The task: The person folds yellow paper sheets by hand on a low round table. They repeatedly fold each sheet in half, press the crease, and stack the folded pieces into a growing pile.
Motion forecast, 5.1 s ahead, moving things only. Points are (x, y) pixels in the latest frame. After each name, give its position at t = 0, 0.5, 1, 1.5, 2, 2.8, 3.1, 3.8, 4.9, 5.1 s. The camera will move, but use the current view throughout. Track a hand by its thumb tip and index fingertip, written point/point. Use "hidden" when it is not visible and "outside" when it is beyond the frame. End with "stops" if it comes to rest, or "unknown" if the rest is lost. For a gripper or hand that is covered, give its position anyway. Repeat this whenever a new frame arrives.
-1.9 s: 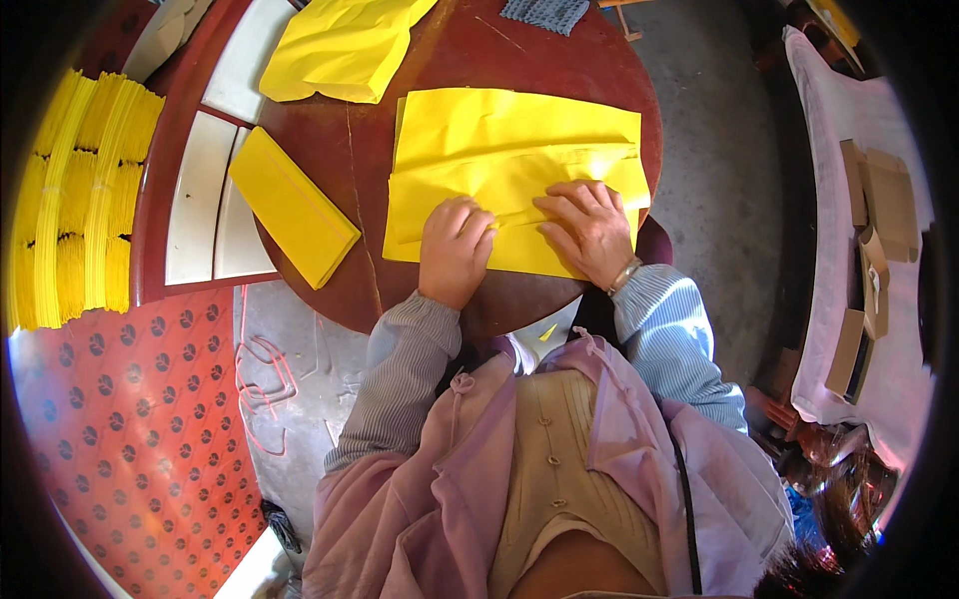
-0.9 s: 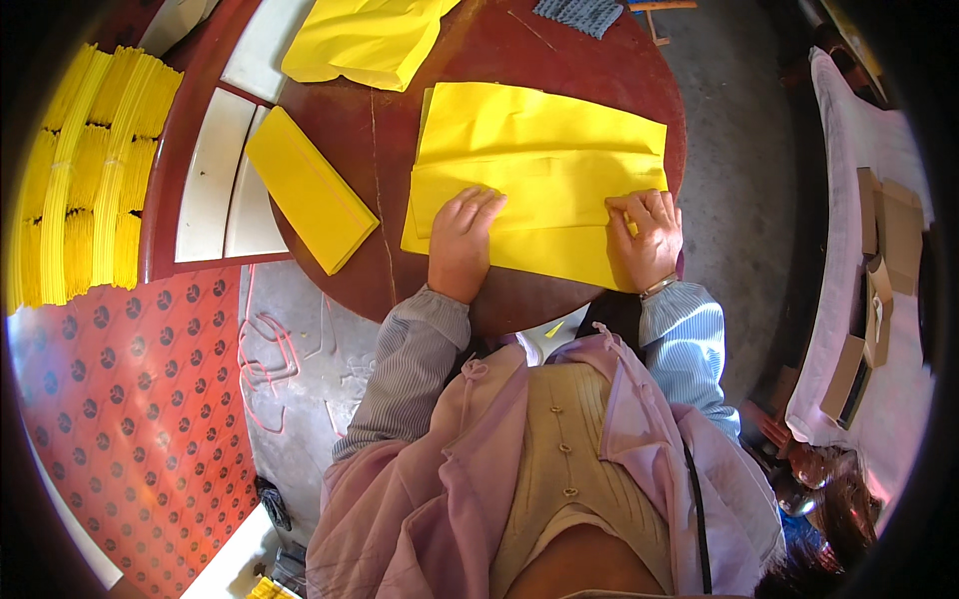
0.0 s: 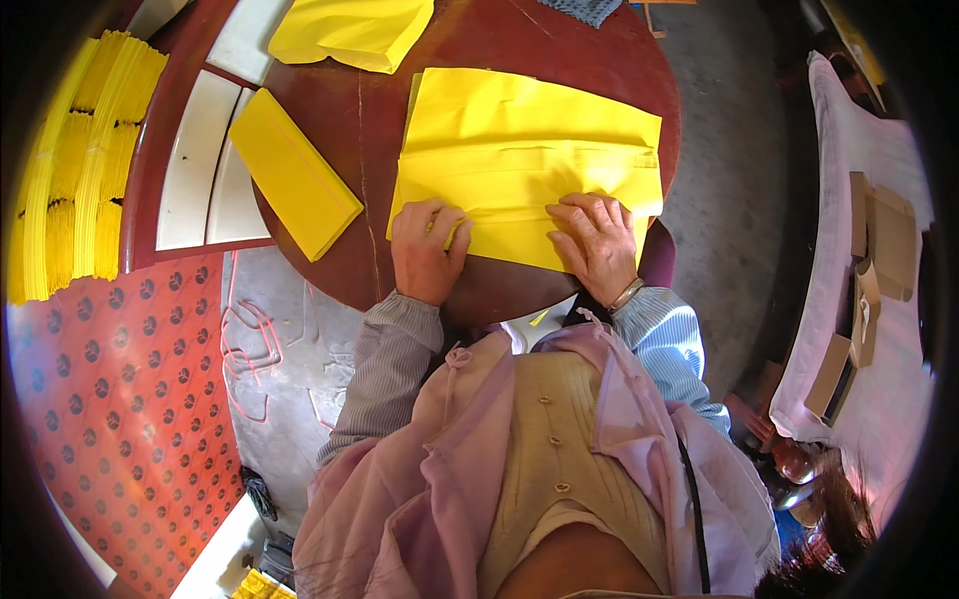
left hand: (464, 224)/(459, 216) (479, 210)/(486, 190) (508, 214)/(512, 198) (516, 214)/(533, 197) (475, 233)/(478, 217) (449, 217)/(448, 202) (459, 222)/(479, 199) (442, 238)/(451, 220) (489, 194)/(473, 163) (491, 195)/(473, 145)
right hand: (557, 234)/(557, 209) (603, 217)/(607, 194) (635, 220)/(638, 212) (613, 213)/(619, 203) (570, 236)/(570, 218) (588, 228)/(589, 212) (573, 224)/(575, 203) (553, 240)/(553, 217) (608, 241)/(618, 215) (623, 239)/(632, 215)

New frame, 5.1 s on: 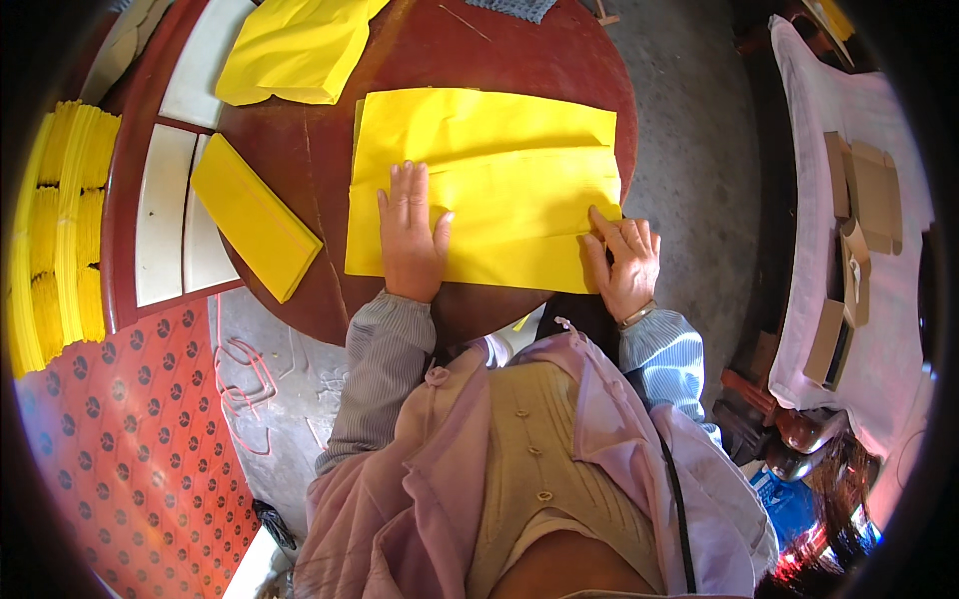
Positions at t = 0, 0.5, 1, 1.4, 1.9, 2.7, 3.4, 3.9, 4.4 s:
folded yellow paper sheet: (485, 196) (489, 192) (483, 199) (480, 199) (475, 192) (483, 196) (476, 193) (491, 219) (304, 243)
left hand: (448, 214)/(422, 166) (457, 213)/(428, 168) (453, 217)/(382, 174) (452, 218)/(377, 174) (453, 215)/(389, 172) (445, 248)/(454, 237) (443, 244)/(457, 231) (467, 242)/(486, 225) (269, 236)/(267, 209)
right hand: (589, 240)/(596, 214) (451, 227)/(454, 169) (535, 187)/(560, 134) (534, 182)/(560, 131) (532, 175)/(557, 125) (563, 139)/(564, 128) (560, 144)/(565, 133) (589, 161)/(582, 144) (409, 256)/(391, 232)

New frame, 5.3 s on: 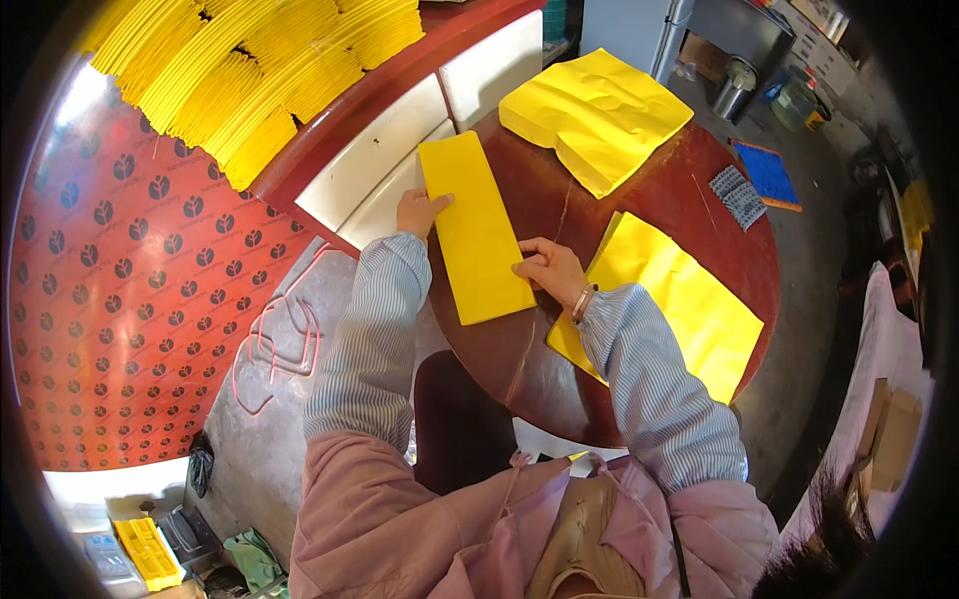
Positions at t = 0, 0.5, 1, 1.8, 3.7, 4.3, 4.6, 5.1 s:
left hand: (448, 194)/(431, 189) (518, 298)/(496, 239) (523, 309)/(517, 254) (757, 474)/(821, 374) (669, 405)/(670, 396) stops
right hand: (514, 268)/(514, 251) (581, 323)/(586, 286) (621, 389)/(635, 347) (730, 198)/(738, 191) (689, 417)/(695, 406) stops

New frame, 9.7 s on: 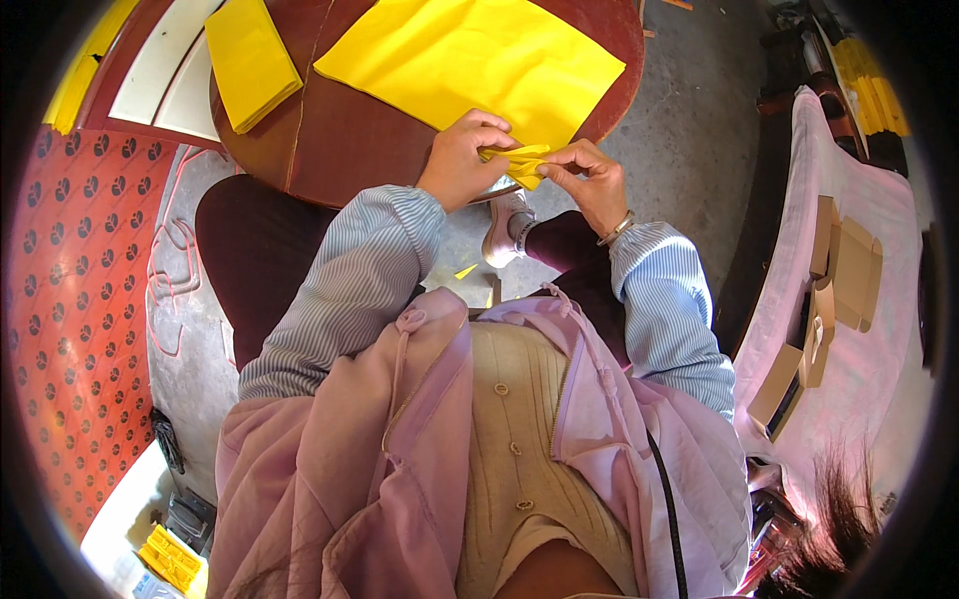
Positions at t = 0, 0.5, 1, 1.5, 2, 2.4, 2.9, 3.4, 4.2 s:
left hand: (503, 160)/(509, 143) (512, 165)/(513, 147) (489, 177)/(492, 165) (497, 176)/(494, 164) (493, 153)/(487, 144) (493, 152)/(485, 141) (479, 160)/(485, 143) (496, 152)/(485, 141) (487, 159)/(487, 142)
right hand: (542, 168)/(544, 159) (541, 169)/(545, 162) outside outside (520, 192)/(513, 170) (521, 182)/(515, 168) (519, 170)/(523, 162) stops

